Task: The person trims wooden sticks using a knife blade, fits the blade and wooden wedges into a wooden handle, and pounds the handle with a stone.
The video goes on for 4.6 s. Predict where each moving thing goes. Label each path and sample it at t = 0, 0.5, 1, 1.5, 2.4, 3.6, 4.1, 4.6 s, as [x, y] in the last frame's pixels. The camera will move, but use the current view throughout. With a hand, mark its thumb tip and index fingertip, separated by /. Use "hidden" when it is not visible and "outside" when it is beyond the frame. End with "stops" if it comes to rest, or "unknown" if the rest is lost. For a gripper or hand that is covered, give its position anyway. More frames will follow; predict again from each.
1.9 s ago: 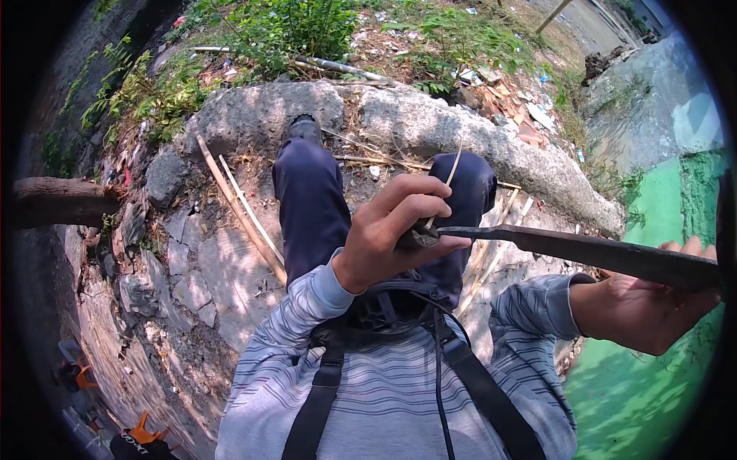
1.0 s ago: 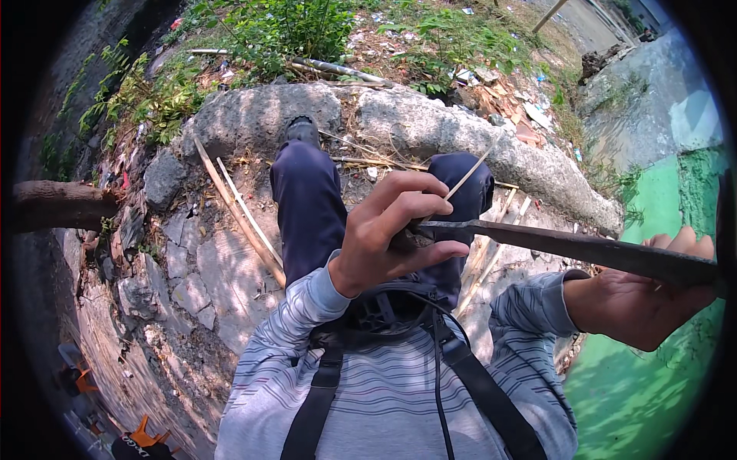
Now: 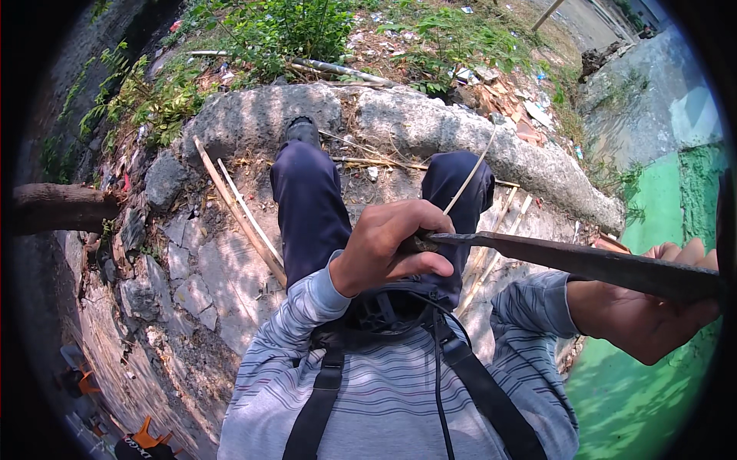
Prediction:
dark metal knife blade: [610, 266] [611, 266] [610, 273] [608, 288] [610, 237] [593, 337] [596, 341] [595, 345]
brown wooden handle: [417, 243] [413, 242] [416, 243] [411, 248] [415, 238] [448, 281] [438, 259] [440, 274]
thin bamboo strip: [470, 178] [469, 185] [470, 177] [464, 181] [469, 168] [494, 148] [479, 139] [502, 173]
left hand: [446, 286]/[441, 226] [443, 286]/[435, 223] [446, 289]/[439, 224] [443, 298]/[440, 225] [447, 291]/[437, 215] [471, 334]/[468, 253] [457, 324]/[453, 226] [427, 280]/[458, 249]

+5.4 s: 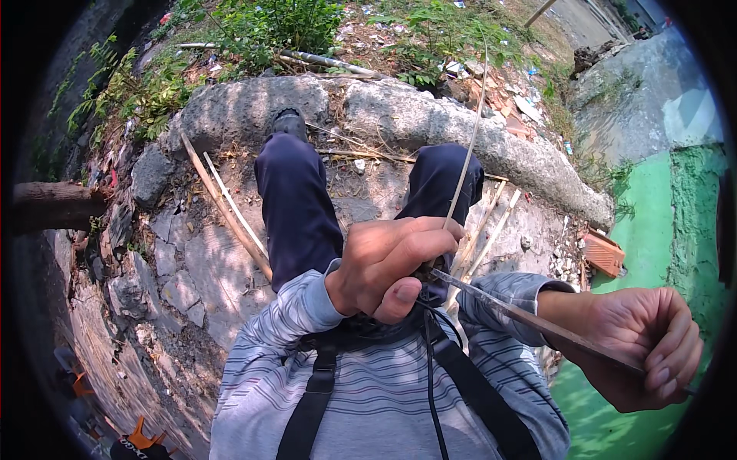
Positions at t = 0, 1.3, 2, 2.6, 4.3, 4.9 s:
dark metal knife blade: [585, 346] [580, 361] [580, 363] [580, 350] [584, 228] [587, 196]
brown wooden handle: [428, 270] [428, 276] [430, 291] [429, 287] [422, 254] [418, 253]
thin bamboo strip: [473, 140] [422, 152] [434, 143] [456, 153] [453, 173] [421, 143]
left hand: [415, 282]/[450, 239] [423, 297]/[439, 250] [433, 303]/[447, 263] [437, 347]/[445, 252] [453, 301]/[451, 235] [461, 260]/[450, 237]
right hand: [675, 386]/[650, 396] [652, 411]/[650, 408] [653, 405]/[643, 403] [669, 381]/[663, 381] [693, 238]/[679, 200] [685, 205]/[660, 160]

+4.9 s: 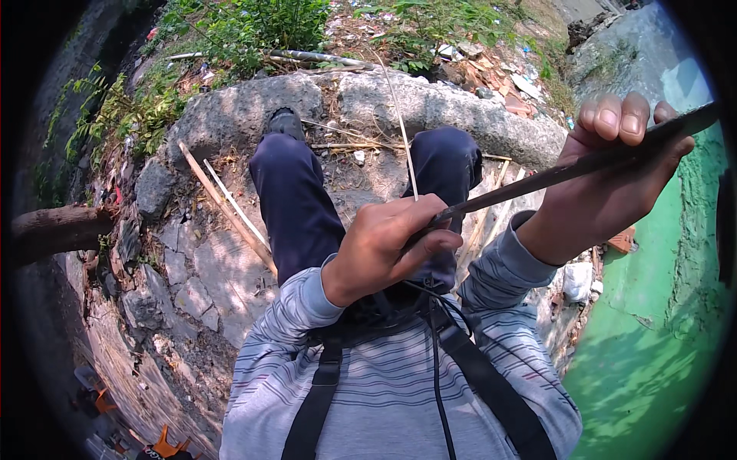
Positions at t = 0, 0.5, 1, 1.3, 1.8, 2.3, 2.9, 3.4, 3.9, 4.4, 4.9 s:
dark metal knife blade: [582, 168] [570, 144] [563, 136] [604, 162] [612, 198] [612, 185] [612, 188] [598, 162] [532, 95] [405, 105] [390, 135]
brown wooden handle: [410, 242] [409, 237] [404, 208] [397, 195] [386, 212] [395, 220] [393, 225] [394, 224] [400, 211] [377, 206] [380, 198]
thin bamboo strip: [403, 129] [378, 118] [294, 92] [250, 182] [330, 349] [373, 361] [370, 354] [373, 358] [296, 325] [399, 123] hidden
left hand: [454, 245]/[442, 222] [439, 209]/[434, 209] [440, 201]/[417, 175] [425, 214]/[409, 195] [437, 223]/[411, 204] [430, 236]/[427, 212] [430, 221]/[418, 215] [428, 224]/[422, 214] [446, 212]/[421, 202] [414, 183]/[395, 191] [405, 171]/[399, 179]
right hand: [691, 173]/[658, 122] [637, 185]/[567, 78] [552, 108]/[551, 82] [622, 147]/[610, 82] [648, 225]/[641, 122] [649, 230]/[646, 155] [639, 216]/[618, 141] [628, 195]/[597, 117] [582, 89]/[498, 33] [405, 94]/[382, 104] [402, 137]/[392, 150]

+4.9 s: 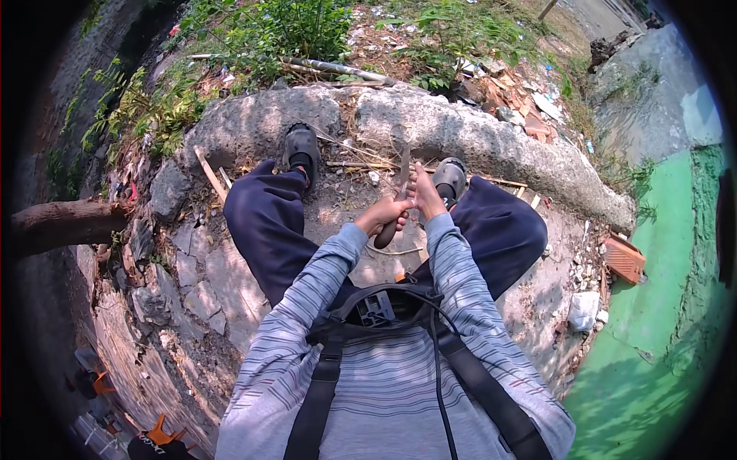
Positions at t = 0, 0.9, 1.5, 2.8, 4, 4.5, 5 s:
brown wooden handle: [389, 227] [407, 217] [420, 218] [427, 223] [435, 219] [436, 221] [435, 204]
thin bamboo strip: hidden hidden hidden [381, 132] [418, 149] [418, 157] hidden
left hand: [416, 201]/[409, 209] [412, 176]/[421, 195] [399, 181]/[406, 190] [420, 172]/[423, 174] [386, 174]/[387, 185] [384, 174]/[383, 183] [390, 176]/[392, 183]
right hand: [416, 162]/[405, 173] [412, 193]/[412, 193] [421, 191]/[423, 194] [427, 201]/[424, 207] [437, 192]/[431, 198] [434, 193]/[431, 201] [427, 198]/[438, 189]

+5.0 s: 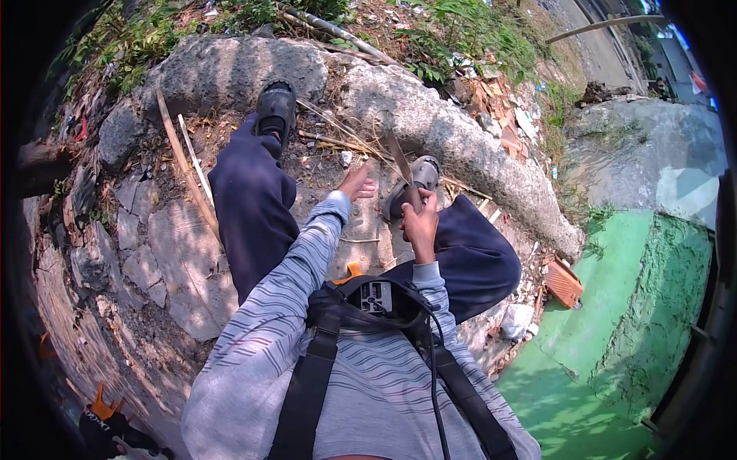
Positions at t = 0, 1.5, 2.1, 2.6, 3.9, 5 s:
dark metal knife blade: [398, 158] [417, 144] [424, 139] [430, 139] [424, 124] [337, 128]
brown wooden handle: [415, 209] [453, 172] [463, 159] [477, 157] [469, 134] [449, 277]
thin bamboo strip: hidden [398, 131] [409, 129] [417, 128] [412, 116] [450, 101]
left hand: [367, 164]/[365, 169] [362, 165]/[359, 170] [364, 167]/[359, 171] [364, 166]/[359, 170] [362, 164]/[358, 169] [260, 89]/[347, 117]
right hand: [408, 202]/[420, 195] [446, 168]/[453, 159] [453, 155]/[458, 149] [469, 158]/[476, 155] [458, 135]/[466, 137] [465, 282]/[457, 255]

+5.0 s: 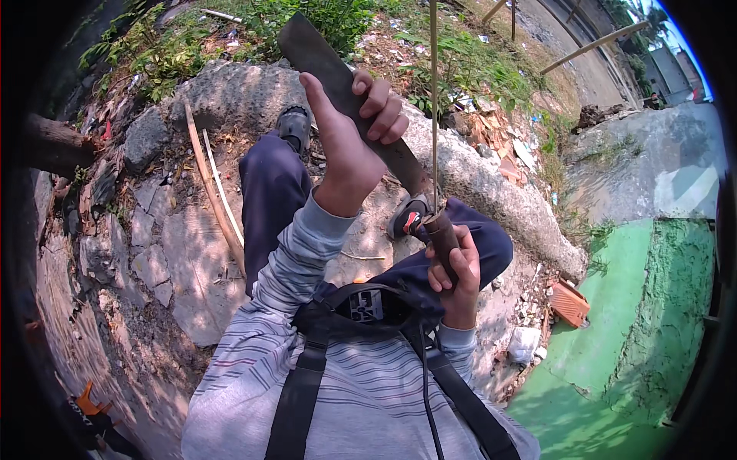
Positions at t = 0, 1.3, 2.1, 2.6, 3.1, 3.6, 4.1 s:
dark metal knife blade: [351, 101] [281, 161] [249, 302] [247, 304] [243, 290] [229, 325] [238, 296]
brown wooden handle: [444, 247] [439, 292] [432, 302] [428, 313] [421, 309] [418, 320] [415, 314]
thin bamboo strip: [434, 98] [324, 363] [364, 389] [356, 398] [341, 395] [311, 403] [324, 393]
left hand: [302, 72]/[358, 94] [194, 120]/[258, 178] [181, 307]/[213, 344] [212, 326]/[205, 339] [207, 282]/[201, 325] [206, 385]/[189, 360] [195, 331]/[181, 328]
right hand: [459, 248]/[451, 229] [431, 316]/[438, 271] [405, 314]/[420, 278] [413, 342]/[410, 295] [393, 335]/[396, 293] [399, 354]/[399, 309] [394, 343]/[393, 303]

